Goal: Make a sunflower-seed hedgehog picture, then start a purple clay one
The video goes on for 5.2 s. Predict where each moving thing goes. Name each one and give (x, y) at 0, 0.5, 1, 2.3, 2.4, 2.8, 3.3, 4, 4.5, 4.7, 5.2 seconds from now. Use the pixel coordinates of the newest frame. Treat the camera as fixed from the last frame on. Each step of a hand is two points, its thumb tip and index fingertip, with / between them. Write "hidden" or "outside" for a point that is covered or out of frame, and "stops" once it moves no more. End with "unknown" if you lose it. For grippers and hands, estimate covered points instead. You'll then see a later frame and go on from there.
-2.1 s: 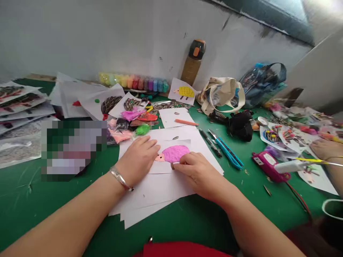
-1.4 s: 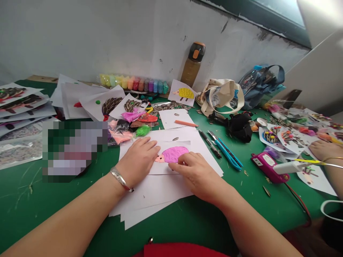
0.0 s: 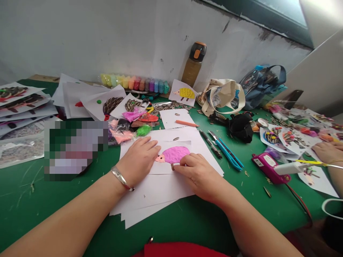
right hand: (184, 171)/(173, 170) (187, 169)/(173, 168) (188, 169)/(174, 170) (186, 172)/(172, 170) (186, 171)/(173, 170) (198, 159)/(186, 157) (192, 164)/(185, 168) (190, 167)/(174, 164) (184, 167)/(169, 163) (185, 165)/(170, 160) (187, 161)/(172, 160)

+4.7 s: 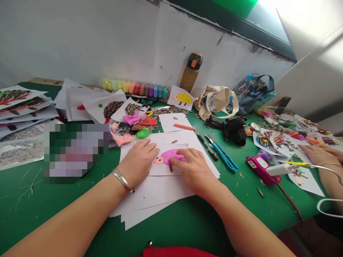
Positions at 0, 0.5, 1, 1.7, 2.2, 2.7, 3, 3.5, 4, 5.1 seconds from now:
paper card with purple clay hedgehog: (170, 159) (170, 159) (170, 159) (170, 159) (170, 159) (170, 159) (170, 159) (170, 159) (170, 159) (179, 174)
small blank white paper sheet: (175, 123) (175, 123) (175, 123) (175, 123) (175, 123) (175, 123) (169, 123) (171, 119) (185, 117) (168, 151)
left hand: (150, 156)/(159, 153) (150, 156)/(160, 154) (149, 156)/(159, 153) (155, 150)/(156, 149) (150, 148)/(150, 147) (148, 149)/(150, 150) (145, 151)/(154, 144) (147, 150)/(151, 149) (148, 149)/(153, 152) (158, 155)/(164, 157)

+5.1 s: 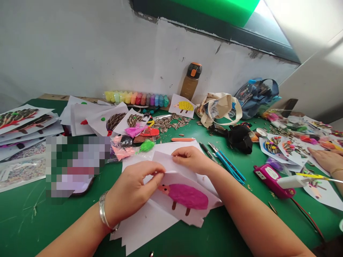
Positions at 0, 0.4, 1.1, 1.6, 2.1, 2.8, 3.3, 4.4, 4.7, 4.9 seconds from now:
paper card with purple clay hedgehog: (182, 197) (163, 200) (161, 203) (160, 204) (161, 202) (172, 173) (174, 169) (171, 174) stops
small blank white paper sheet: (170, 164) (169, 177) (156, 208) (156, 208) (156, 208) hidden hidden hidden hidden hidden
striped sunflower seed: hidden hidden (178, 163) (171, 181) (179, 169) (190, 152) (182, 148) (178, 156) (175, 159) (167, 166)
left hand: (160, 173)/(166, 174) (152, 167)/(155, 170) (148, 168)/(152, 168) (150, 169)/(152, 169) (131, 218)/(152, 183) (166, 190)/(160, 166) (166, 188)/(162, 162) (164, 191)/(160, 164) (165, 192)/(161, 165) (164, 187)/(161, 165)
right hand: (174, 158)/(171, 162) (176, 174)/(166, 183) (181, 164)/(182, 167) (177, 183)/(177, 190) (182, 173)/(183, 175) (193, 156)/(193, 157) (185, 150)/(186, 152) (183, 158)/(180, 155) (181, 159)/(176, 159) (173, 165)/(167, 167)

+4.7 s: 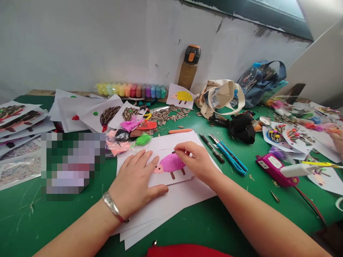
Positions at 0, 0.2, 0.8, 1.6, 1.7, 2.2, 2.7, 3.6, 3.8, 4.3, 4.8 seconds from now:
striped sunflower seed: (174, 152) (165, 160) (161, 161) stops
left hand: (164, 186)/(158, 159) (162, 180)/(159, 159) (162, 180)/(159, 159) (161, 177)/(159, 161) (161, 175)/(159, 164) (160, 177)/(161, 167) (160, 175)/(162, 166) (159, 179)/(162, 170) stops
right hand: (179, 152)/(174, 152) (171, 159)/(164, 161) (167, 158)/(163, 164) (165, 159)/(163, 165) (165, 159)/(163, 165) (166, 159)/(162, 165) (167, 158)/(163, 163) (163, 158)/(161, 163) (164, 159)/(163, 164) (175, 141)/(168, 143) (182, 127)/(179, 130)

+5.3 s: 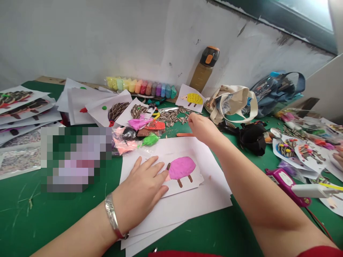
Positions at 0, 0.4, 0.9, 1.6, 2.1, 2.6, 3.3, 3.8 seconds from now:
striped sunflower seed: (189, 119) (177, 165) (172, 168) stops
right hand: (191, 124)/(189, 127) (181, 164)/(173, 167) (179, 167)/(172, 173) (178, 168)/(173, 176) (176, 165)/(173, 170) (177, 164)/(171, 168) (175, 167)/(169, 173) (170, 133)/(165, 137)

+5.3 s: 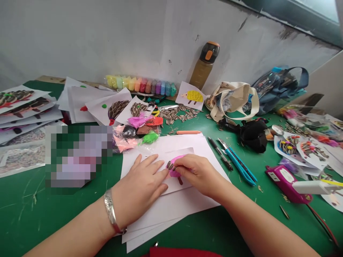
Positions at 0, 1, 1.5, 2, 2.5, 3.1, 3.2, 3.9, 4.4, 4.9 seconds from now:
striped sunflower seed: hidden hidden hidden hidden hidden hidden (167, 123) (177, 177) (176, 177) (173, 176)
left hand: (164, 183)/(169, 176) (165, 187)/(169, 175) (165, 187)/(169, 176) (165, 188)/(169, 179) (165, 189)/(170, 179) (164, 189)/(168, 179) (164, 190)/(169, 179) (165, 190)/(172, 179) (165, 192)/(170, 181) (165, 193)/(171, 178)
right hand: (178, 167)/(174, 172) (174, 170)/(174, 174) (177, 169)/(178, 175) (179, 166)/(180, 174) (180, 163)/(181, 170) (174, 131)/(170, 134) (175, 130)/(170, 132) (181, 173)/(178, 178) (181, 174)/(181, 182) (179, 176)/(176, 183)

